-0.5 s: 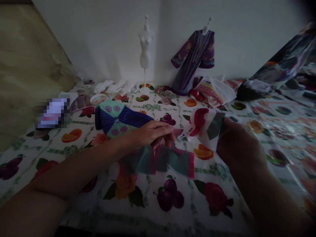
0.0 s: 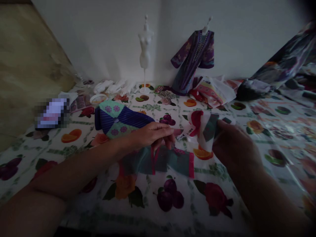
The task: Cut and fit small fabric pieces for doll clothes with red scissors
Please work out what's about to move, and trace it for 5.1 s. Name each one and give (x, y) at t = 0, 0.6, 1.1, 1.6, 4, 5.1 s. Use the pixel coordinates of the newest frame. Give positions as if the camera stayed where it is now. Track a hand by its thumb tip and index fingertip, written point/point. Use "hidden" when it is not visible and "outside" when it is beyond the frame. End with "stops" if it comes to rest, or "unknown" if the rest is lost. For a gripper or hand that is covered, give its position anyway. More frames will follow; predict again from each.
white printed fabric sheet with pink and green shapes: (203, 130) (185, 144) (182, 144) (192, 144) (183, 150) (172, 168)
small pale pink fabric piece: (177, 132) (177, 132) (177, 132) (177, 132) (177, 132) (157, 122)
left hand: (175, 130)/(175, 144) (189, 166)/(193, 156) (182, 141)/(182, 137) (187, 158)/(193, 155) unknown
right hand: (216, 121)/(221, 125) (194, 140)/(190, 139) (187, 147)/(184, 152) (206, 144)/(196, 141) (201, 144)/(189, 128) (160, 123)/(163, 126)

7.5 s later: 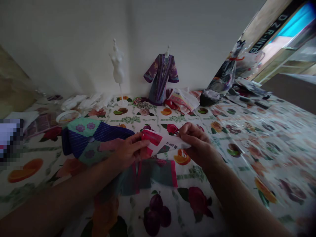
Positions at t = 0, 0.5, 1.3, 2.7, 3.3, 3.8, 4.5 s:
white printed fabric sheet with pink and green shapes: (160, 142) (156, 156) (157, 155) (147, 166) (159, 149) (155, 150) (172, 143)
left hand: (152, 142)/(149, 139) (152, 151)/(152, 147) (152, 148)/(142, 150) (152, 139)/(148, 143) (147, 140)/(148, 135) (145, 135)/(141, 132) (155, 150)/(155, 149)
right hand: (181, 135)/(185, 135) (162, 151)/(160, 149) (169, 160)/(159, 154) (154, 154)/(169, 158) (173, 135)/(175, 138) unknown

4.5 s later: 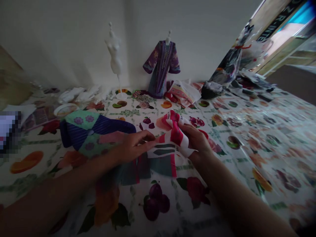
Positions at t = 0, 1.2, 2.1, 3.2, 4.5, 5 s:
white printed fabric sheet with pink and green shapes: (171, 135) (148, 140) (162, 131) (153, 136) (143, 134) (146, 132)
red-handled scissors: (203, 135) (203, 135) (203, 135) (203, 135) (193, 135) (191, 137)
left hand: (155, 142)/(155, 142) (152, 134)/(151, 133) (153, 132)/(157, 138) (152, 135)/(150, 130) (150, 133)/(149, 130) (141, 125)/(146, 125)
right hand: (177, 124)/(178, 123) (160, 133)/(155, 138) (175, 131)/(170, 125) (165, 135)/(166, 135) (193, 139)/(198, 136) (190, 140)/(196, 140)

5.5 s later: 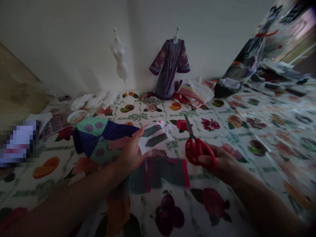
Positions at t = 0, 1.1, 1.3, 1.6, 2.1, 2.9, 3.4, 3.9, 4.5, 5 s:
white printed fabric sheet with pink and green shapes: (155, 136) (156, 140) (163, 145) (163, 145) (158, 138) (153, 133) (152, 138) (152, 137) stops
red-handled scissors: (195, 144) (185, 148) (194, 147) (192, 148) (186, 153) (177, 166) (172, 162) (170, 162) (169, 163) (168, 163)
left hand: (146, 127)/(155, 126) (157, 139)/(159, 136) (163, 146)/(164, 141) (171, 154)/(171, 151) (163, 141)/(161, 140) (161, 137)/(158, 136) (165, 141)/(162, 138) (163, 141)/(161, 134) (164, 140)/(161, 133) (163, 140)/(160, 138)
right hand: (198, 157)/(190, 150) (175, 153)/(171, 159) (177, 152)/(175, 153) (173, 157)/(178, 156) (182, 167)/(186, 169) (171, 182)/(177, 180) (171, 173)/(171, 180) (170, 171)/(171, 181) (169, 169)/(171, 185) (167, 171)/(171, 188)

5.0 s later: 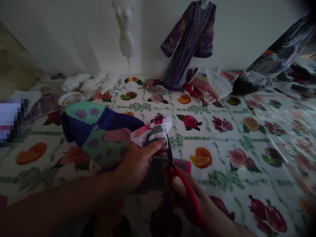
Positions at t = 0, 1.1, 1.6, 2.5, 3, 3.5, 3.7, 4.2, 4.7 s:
left hand: (170, 138)/(165, 135) (168, 138)/(165, 132) (169, 138)/(166, 132) (168, 139)/(165, 133) (169, 137)/(165, 130) stops
right hand: (170, 177)/(171, 196) (171, 175)/(167, 190) (172, 174)/(167, 189) (169, 176)/(168, 192) (169, 175)/(169, 194) (169, 175)/(170, 196) (169, 175)/(169, 193) (171, 176)/(167, 186) (170, 174)/(170, 193)

